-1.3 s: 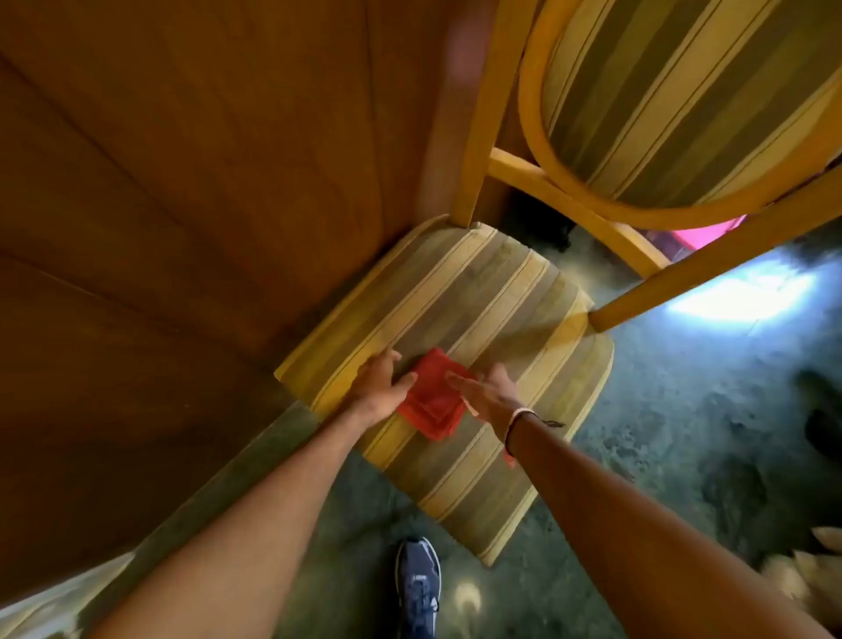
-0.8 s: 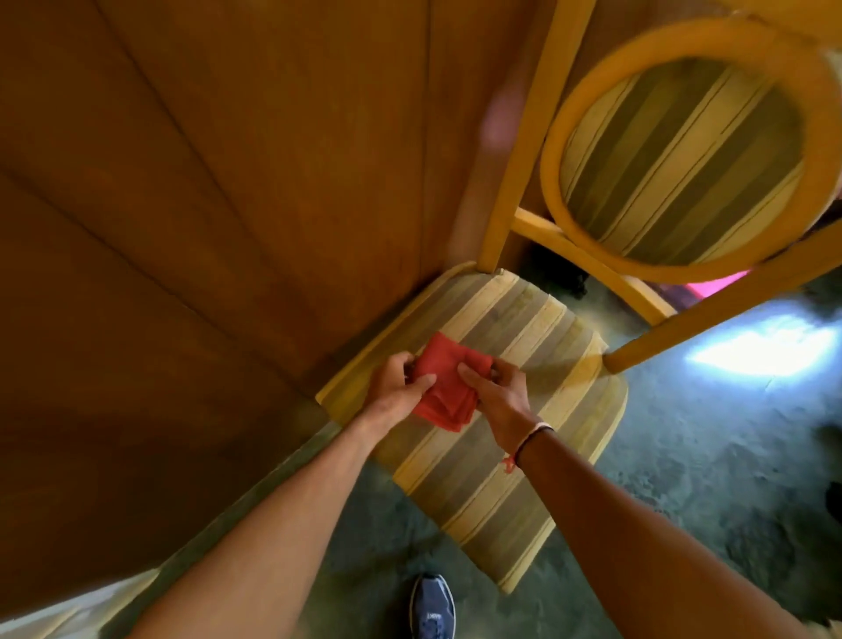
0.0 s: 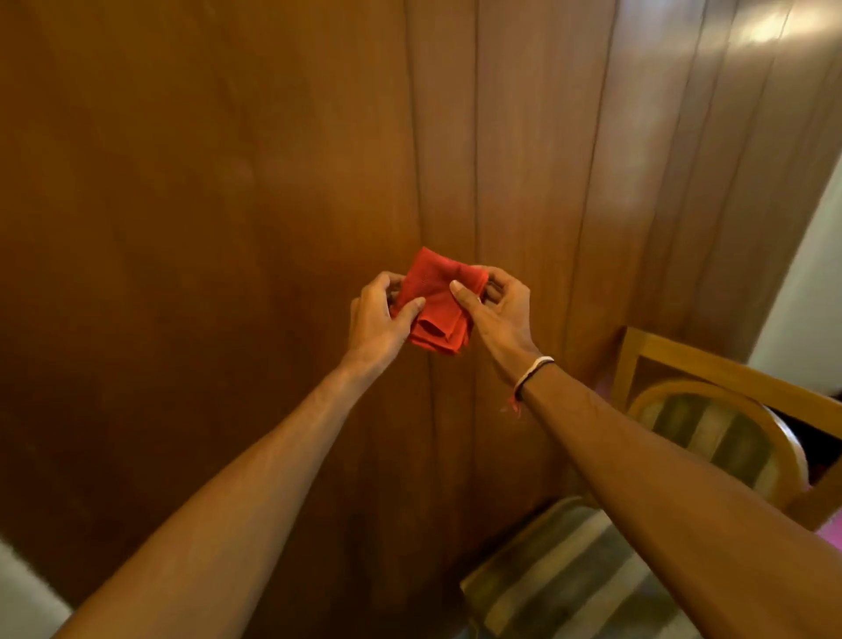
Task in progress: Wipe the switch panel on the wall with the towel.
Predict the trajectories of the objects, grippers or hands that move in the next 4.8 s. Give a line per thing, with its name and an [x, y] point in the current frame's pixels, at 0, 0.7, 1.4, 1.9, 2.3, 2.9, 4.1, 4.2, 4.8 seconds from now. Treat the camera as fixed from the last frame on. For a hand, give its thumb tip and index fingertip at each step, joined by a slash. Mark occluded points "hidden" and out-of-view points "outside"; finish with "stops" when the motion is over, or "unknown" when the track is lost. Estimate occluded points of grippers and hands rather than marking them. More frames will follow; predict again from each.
folded red towel: [441, 300] outside outside outside outside outside outside outside outside
left hand: [422, 300]/[411, 286] outside outside outside outside outside outside outside outside
right hand: [454, 291]/[465, 280] outside outside outside outside outside stops

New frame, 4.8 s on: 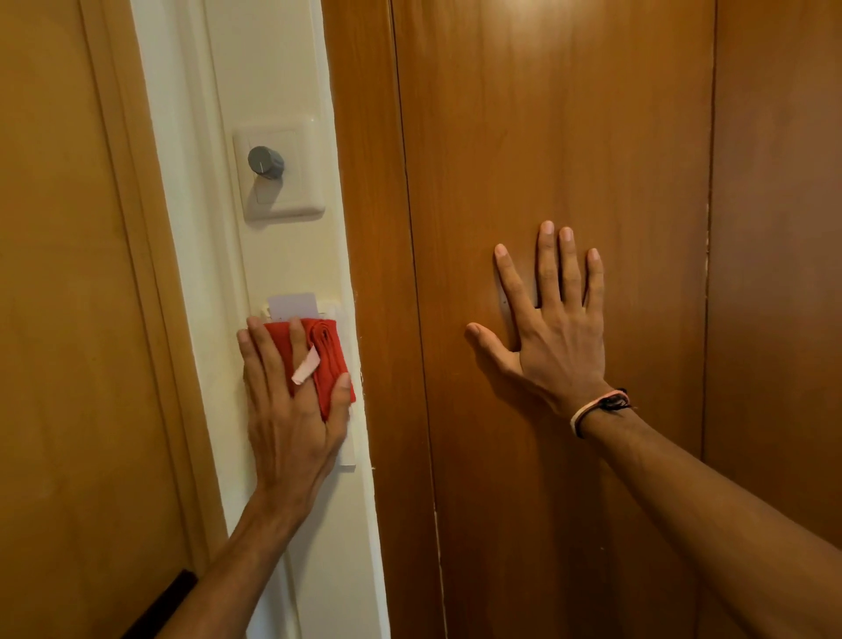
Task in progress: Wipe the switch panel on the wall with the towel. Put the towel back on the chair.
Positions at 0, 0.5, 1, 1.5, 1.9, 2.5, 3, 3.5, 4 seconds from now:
folded red towel: [309, 368] [322, 367] [303, 368] [322, 380] [305, 383] [306, 387] [298, 396] [405, 396] outside
left hand: [340, 371]/[283, 324] [355, 378]/[310, 322] [327, 366]/[265, 326] [350, 398]/[316, 342] [328, 388]/[280, 340] [304, 381]/[276, 334] [280, 379]/[246, 345] [380, 374]/[348, 344] [820, 454]/[774, 418]
right hand: [473, 321]/[509, 242] [473, 319]/[511, 242] [474, 321]/[510, 242] [474, 320]/[512, 241] [474, 320]/[512, 243] [438, 325]/[470, 273] [313, 363]/[339, 365] [429, 365]/[444, 375] outside

